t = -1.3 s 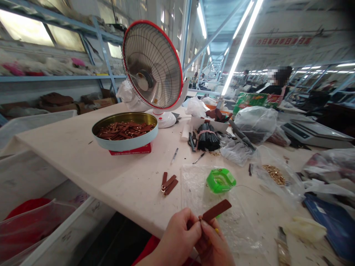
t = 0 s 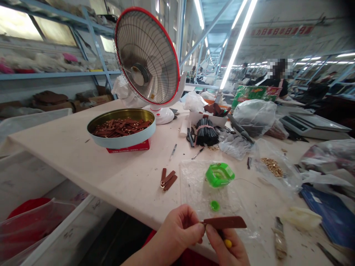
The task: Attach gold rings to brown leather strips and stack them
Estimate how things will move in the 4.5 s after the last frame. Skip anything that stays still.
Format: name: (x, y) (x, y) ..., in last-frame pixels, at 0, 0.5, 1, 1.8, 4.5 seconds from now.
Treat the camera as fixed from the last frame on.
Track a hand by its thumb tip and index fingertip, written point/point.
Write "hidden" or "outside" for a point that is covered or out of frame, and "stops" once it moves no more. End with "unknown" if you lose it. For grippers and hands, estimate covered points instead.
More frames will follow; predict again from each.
yellow-handled awl: hidden (236, 217) (243, 207) (265, 234) hidden
brown leather strip: (224, 222) (208, 203) (206, 194) (214, 211) (167, 172)
left hand: (206, 229)/(199, 227) (196, 211)/(196, 211) (202, 198)/(198, 202) (205, 222)/(200, 224) (190, 200)/(187, 200)

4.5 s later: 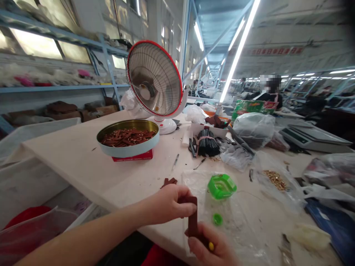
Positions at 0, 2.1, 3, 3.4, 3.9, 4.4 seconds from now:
yellow-handled awl: hidden (230, 252) (244, 221) (248, 229) (255, 246) (239, 255)
brown leather strip: (192, 216) (229, 230) (212, 201) (219, 211) (232, 226) (222, 226)
left hand: (193, 208)/(191, 209) (213, 238)/(206, 238) (204, 206)/(201, 213) (213, 220)/(207, 224) (220, 236)/(213, 237) (209, 236)/(204, 237)

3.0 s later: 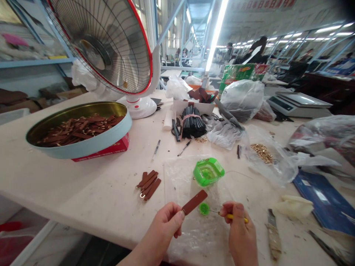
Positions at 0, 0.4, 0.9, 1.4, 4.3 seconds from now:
yellow-handled awl: (233, 217) (241, 248) outside outside hidden
brown leather strip: (194, 202) (202, 220) (218, 251) (205, 255) hidden
left hand: (185, 212)/(182, 220) (193, 237)/(187, 241) outside outside (88, 155)/(89, 155)
right hand: (238, 205)/(224, 209) (281, 238)/(249, 242) outside outside unknown

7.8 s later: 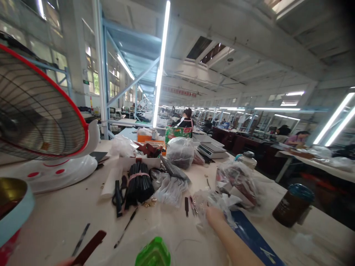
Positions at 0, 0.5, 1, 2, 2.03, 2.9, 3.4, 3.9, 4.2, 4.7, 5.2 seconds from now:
right hand: (205, 209)/(206, 208) (204, 206)/(205, 208) outside unknown

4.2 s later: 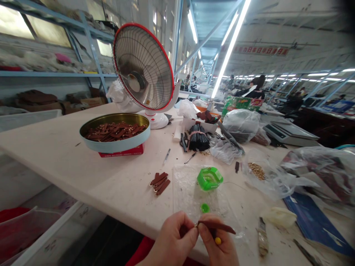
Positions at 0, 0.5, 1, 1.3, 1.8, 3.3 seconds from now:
yellow-handled awl: (217, 241) (218, 238) (215, 244) (213, 240) (222, 227) (234, 225)
brown leather strip: (217, 226) (215, 220) (211, 221) (207, 218) (200, 208) (205, 207)
small gold ring: (196, 225) (196, 223) hidden hidden hidden (197, 218)
left hand: (198, 229)/(192, 237) (198, 227)/(198, 230) (196, 230)/(192, 237) (194, 233)/(191, 239) (190, 219)/(188, 221) (198, 220)/(193, 225)
right hand: (202, 225)/(201, 226) (202, 221)/(201, 221) (198, 227)/(197, 234) (198, 222)/(195, 229) (217, 209)/(211, 208) (245, 209)/(232, 221)

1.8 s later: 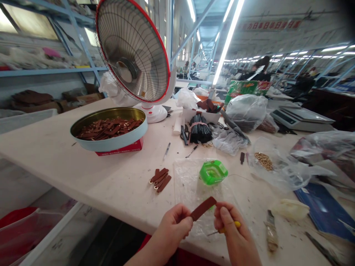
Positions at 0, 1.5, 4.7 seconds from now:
yellow-handled awl: (227, 228) (243, 230) hidden
left hand: (191, 222)/(190, 223) (201, 224)/(195, 228) (174, 205)/(181, 191)
right hand: (222, 209)/(215, 206) (255, 212)/(240, 225) unknown

